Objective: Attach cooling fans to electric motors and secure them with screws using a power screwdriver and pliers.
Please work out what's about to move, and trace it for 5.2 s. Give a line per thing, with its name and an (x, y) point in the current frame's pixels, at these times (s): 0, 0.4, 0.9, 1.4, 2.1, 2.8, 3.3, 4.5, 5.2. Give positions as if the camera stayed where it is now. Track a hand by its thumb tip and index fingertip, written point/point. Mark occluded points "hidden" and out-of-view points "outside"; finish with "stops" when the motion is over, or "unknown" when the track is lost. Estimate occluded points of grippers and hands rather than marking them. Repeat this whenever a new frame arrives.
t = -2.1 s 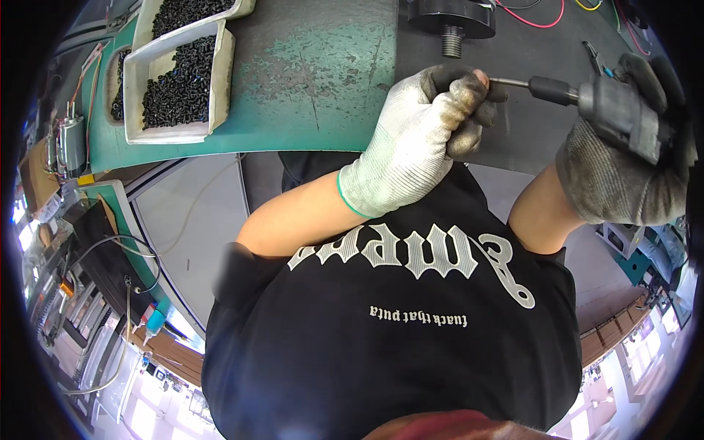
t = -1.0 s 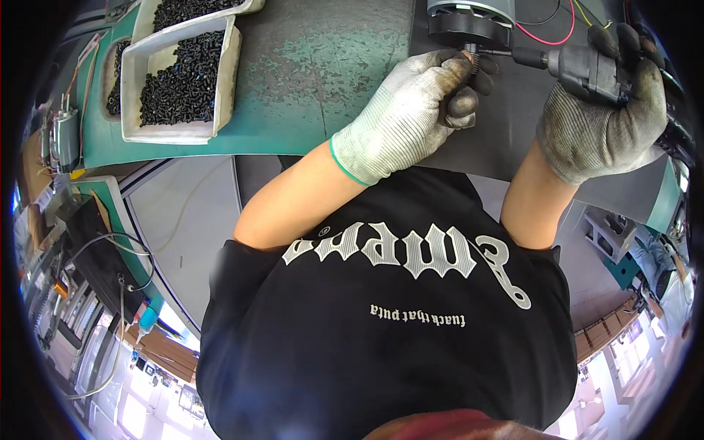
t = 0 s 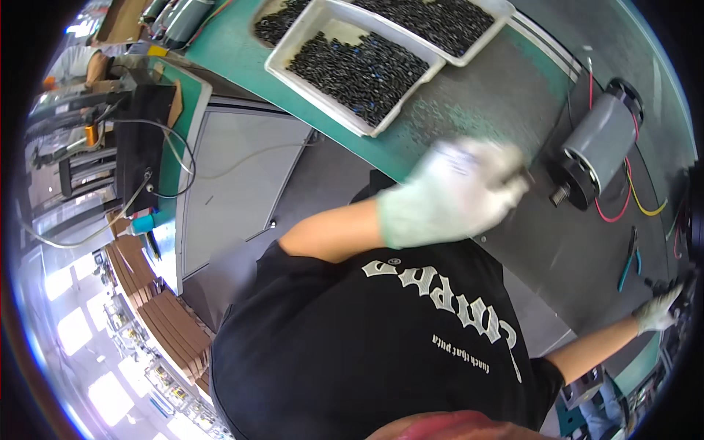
blue-handled pliers: (634, 253) (634, 253) (637, 255) (648, 260) (632, 306) (618, 281) hidden (661, 290) (654, 235)
grey electric motor with fan: (600, 141) (600, 141) (600, 141) (600, 141) (600, 141) (588, 141) (579, 142) (625, 240) (608, 269)
small retaining ring: hidden hidden hidden hidden (602, 223) (588, 225) hidden (640, 230) (627, 279)
left hand: (509, 165)/(497, 151) (283, 10)/(276, 2) (278, 1)/outside outside (610, 217)/(627, 169) (597, 235)/(637, 218) (652, 114)/(630, 79) (600, 312)/(680, 255) (560, 318)/(659, 281)
right hand: (680, 290)/(681, 295) (631, 277)/(644, 274) (627, 264)/(643, 256) (633, 261)/(638, 256) (615, 285)/(648, 243) (619, 281)/(640, 238) (663, 178)/(658, 169) unknown

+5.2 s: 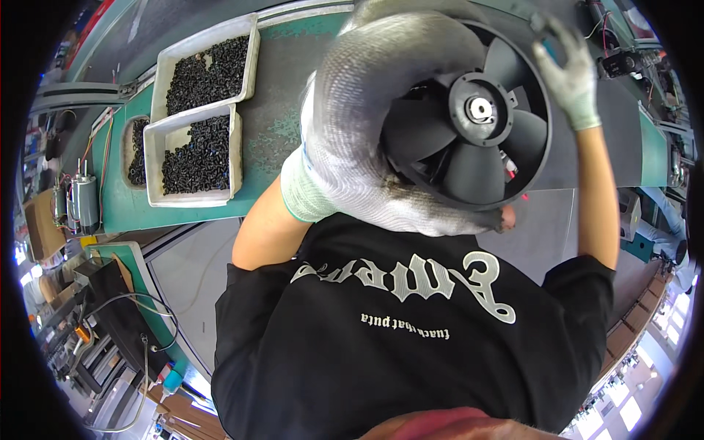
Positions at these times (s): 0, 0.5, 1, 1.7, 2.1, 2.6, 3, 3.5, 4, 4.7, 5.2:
blue-handled pliers: (549, 46) (533, 59) stops
grey electric motor with fan: (468, 121) (474, 50) outside outside stops
left hand: (466, 211)/(500, 62) (451, 61)/(440, 33) (455, 153)/(453, 125) (359, 32)/(377, 55) (339, 49)/(377, 72) (331, 46)/(369, 45) (256, 17)/outside (308, 39)/(370, 26) (306, 42)/(371, 29) (300, 15)/(376, 8) (304, 24)/(378, 17)
right hand: (539, 47)/(551, 21) (476, 52)/(456, 34) outside (368, 42)/(349, 10) (358, 91)/(337, 60) (362, 74)/(345, 52) outside outside outside stops

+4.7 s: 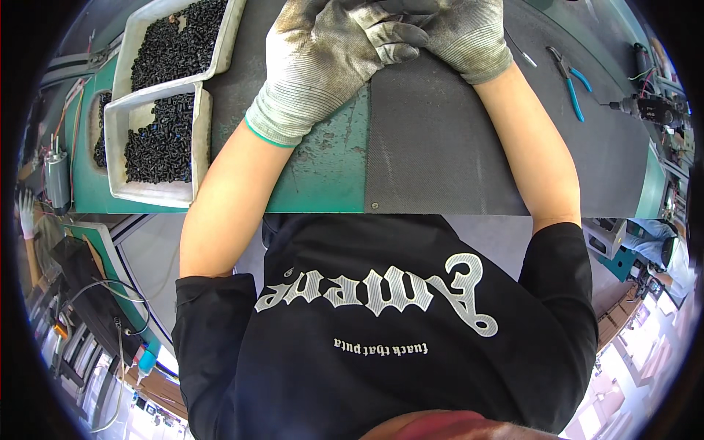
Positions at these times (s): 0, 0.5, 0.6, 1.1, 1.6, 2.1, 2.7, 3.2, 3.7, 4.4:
left hand: outside outside outside outside outside (373, 26)/(395, 25) outside/(413, 8) outside (373, 30)/outside (385, 196)/(383, 152)
right hand: outside outside outside outside outside (419, 5)/outside outside outside outside/(346, 3) outside/(370, 15)

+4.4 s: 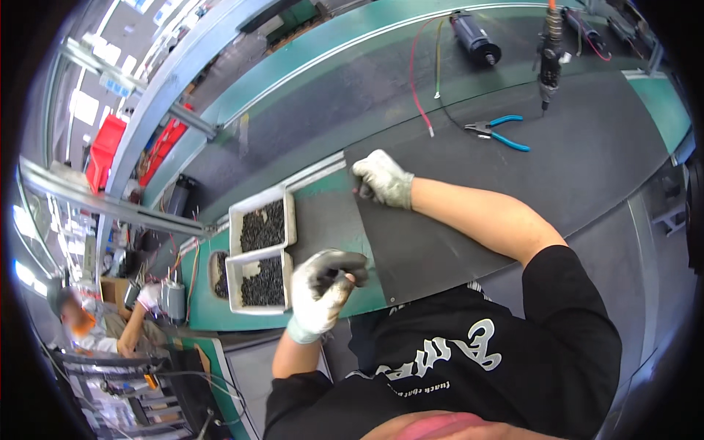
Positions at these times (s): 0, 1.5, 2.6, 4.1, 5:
left hand: (342, 270)/(349, 258) (230, 220)/(226, 222) (233, 212)/(224, 220) (239, 220)/(234, 211) (236, 217)/(227, 213)
right hand: (356, 176)/(354, 190) (351, 156)/(349, 177) (350, 156)/(348, 178) (352, 156)/(355, 181) (349, 156)/(348, 182)

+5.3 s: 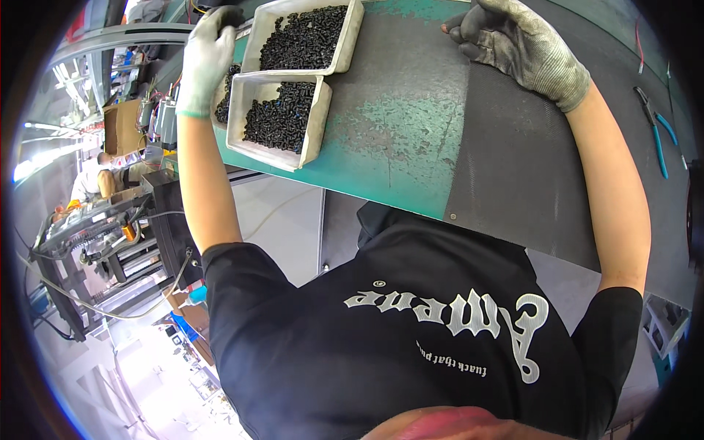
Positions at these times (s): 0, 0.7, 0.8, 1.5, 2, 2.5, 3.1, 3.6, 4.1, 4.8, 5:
grey electric motor with fan: outside outside outside outside outside outside outside outside (562, 57) (557, 88) (557, 88)
left hand: (226, 24)/(236, 14) (178, 153)/(187, 145) (188, 129)/(185, 124) (222, 114)/(208, 109) (223, 98)/(210, 93) (224, 112)/(210, 108) (225, 108)/(211, 105) (221, 104)/(210, 103) (283, 19)/(273, 10) (285, 25)/(275, 10) (294, 77)/(298, 55)
right hand: (502, 2)/(471, 26) outside outside (219, 15)/(216, 15) outside (223, 2)/outside outside outside (541, 150)/(537, 163) unknown

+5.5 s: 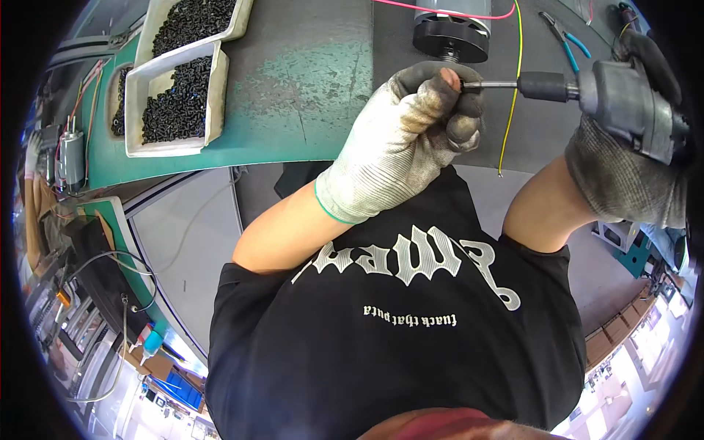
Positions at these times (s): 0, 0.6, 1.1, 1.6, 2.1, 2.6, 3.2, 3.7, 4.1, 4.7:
power screwdriver: (625, 101) (580, 95) (577, 92) (579, 62) (534, 43) (557, 66) (577, 91) (625, 109) (614, 102) (579, 89)
grey electric motor with fan: (452, 16) (452, 16) (452, 16) (456, 21) (456, 21) outside stops
small black screw: (470, 85) (476, 109) (473, 106) (483, 71) hidden hidden hidden hidden hidden hidden
left hand: (441, 75)/(465, 83) (460, 87)/(469, 127) (453, 80)/(471, 115) (458, 63)/(459, 71) (456, 64)/(455, 70) (450, 64)/(464, 77) (159, 90)/(151, 91) (452, 85)/(461, 85) (447, 79)/(459, 74) (461, 89)/(470, 113)
right hand: (627, 107)/(624, 73) (618, 82)/(604, 45) (628, 80)/(611, 45) (639, 71)/(618, 36) (580, 35)/(562, 4) unknown

